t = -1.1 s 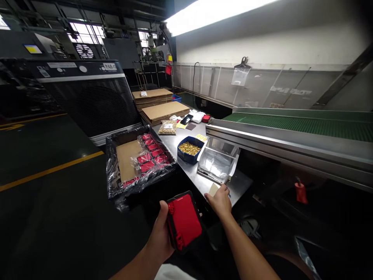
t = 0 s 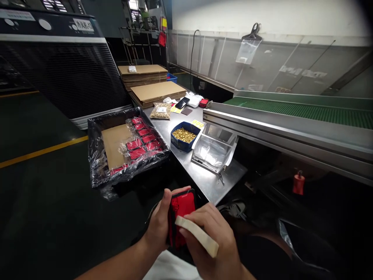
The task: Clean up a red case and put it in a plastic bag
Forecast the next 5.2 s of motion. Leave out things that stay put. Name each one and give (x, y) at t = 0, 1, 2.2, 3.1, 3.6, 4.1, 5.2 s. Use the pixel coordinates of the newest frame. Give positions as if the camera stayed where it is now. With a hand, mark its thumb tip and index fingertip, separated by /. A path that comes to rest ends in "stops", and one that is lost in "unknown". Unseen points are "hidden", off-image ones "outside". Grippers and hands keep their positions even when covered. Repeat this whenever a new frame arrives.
red and black plastic case: (182, 216) (191, 222) (180, 218) (191, 227) (192, 233) (194, 218) (189, 219)
beige half-round sponge: (197, 235) (213, 220) (214, 185) stops
metal nail clipper: (221, 178) (221, 178) (221, 178) (221, 178) (221, 178) (221, 178) (235, 181)
left hand: (167, 188)/(184, 186) (179, 184)/(193, 210) (153, 192)/(184, 185) (202, 271)/(202, 201) outside/(200, 206) (205, 246)/(199, 199) (205, 244)/(194, 193)
right hand: (191, 221)/(189, 217) (200, 227)/(195, 219) (216, 184)/(228, 183) (198, 236)/(199, 208) (221, 188)/(208, 198) (230, 174)/(231, 178) (235, 182)/(236, 182)

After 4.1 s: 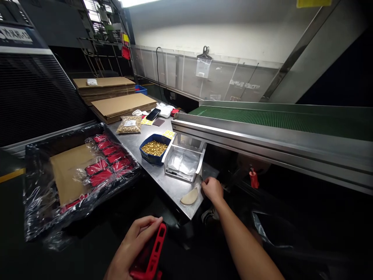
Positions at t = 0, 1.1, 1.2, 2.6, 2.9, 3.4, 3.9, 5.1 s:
red and black plastic case: (151, 252) (148, 254) (147, 260) outside outside outside outside outside
metal nail clipper: (201, 183) (206, 188) (206, 189) (199, 252) (190, 262) (190, 256) (188, 259) (196, 257)
left hand: outside/(160, 224) (166, 279)/(154, 220) (165, 278)/(153, 225) outside/(170, 246) outside/(170, 247) outside/(174, 241) outside/(175, 242) outside/(179, 248)
right hand: (203, 182)/(205, 185) (207, 190)/(208, 189) (210, 190)/(208, 190) (205, 254)/(203, 239) (194, 272)/(192, 253) (197, 263)/(193, 246) (195, 268)/(190, 253) (207, 262)/(204, 250)

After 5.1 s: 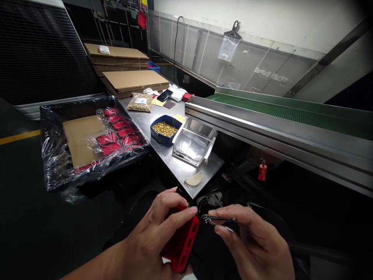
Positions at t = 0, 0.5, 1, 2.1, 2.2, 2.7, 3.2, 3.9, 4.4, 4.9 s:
red and black plastic case: (184, 242) (157, 239) hidden (151, 240) (151, 241) (155, 244) (160, 251) (163, 239) (182, 226) (185, 226)
metal nail clipper: (217, 220) (217, 178) (212, 179) (155, 221) (156, 220) (159, 222) (162, 221) (164, 254) (195, 199) (203, 191)
left hand: (189, 257)/(196, 212) (163, 260)/(171, 219) unknown
right hand: (222, 228)/(222, 217) (215, 181)/(218, 180) (217, 181)/(219, 180) (159, 230)/(158, 233) (159, 230)/(157, 231) (164, 228)/(163, 238) (167, 225)/(163, 216) (171, 255)/(169, 238) (199, 200)/(189, 205) (209, 194)/(197, 199)

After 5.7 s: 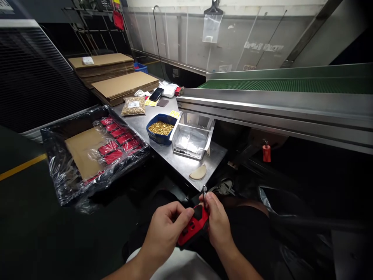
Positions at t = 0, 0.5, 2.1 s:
red and black plastic case: (193, 226) (192, 225) (200, 232)
metal nail clipper: (205, 194) (199, 195) (222, 194)
left hand: (195, 208)/(186, 225) (190, 203)/(186, 222) (209, 239)/(204, 206)
right hand: (209, 194)/(200, 199) (204, 192)/(197, 201) (227, 201)/(212, 200)

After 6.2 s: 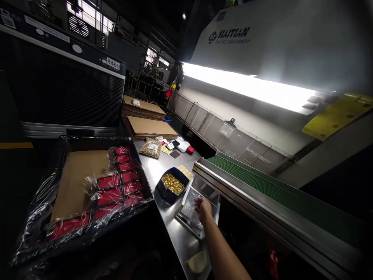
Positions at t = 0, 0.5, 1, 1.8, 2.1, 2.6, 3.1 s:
clear plastic bag: (194, 207) (155, 268) outside outside outside outside outside
right hand: (197, 193)/(195, 198) (181, 232)/(174, 241) (187, 271)/outside outside outside outside outside

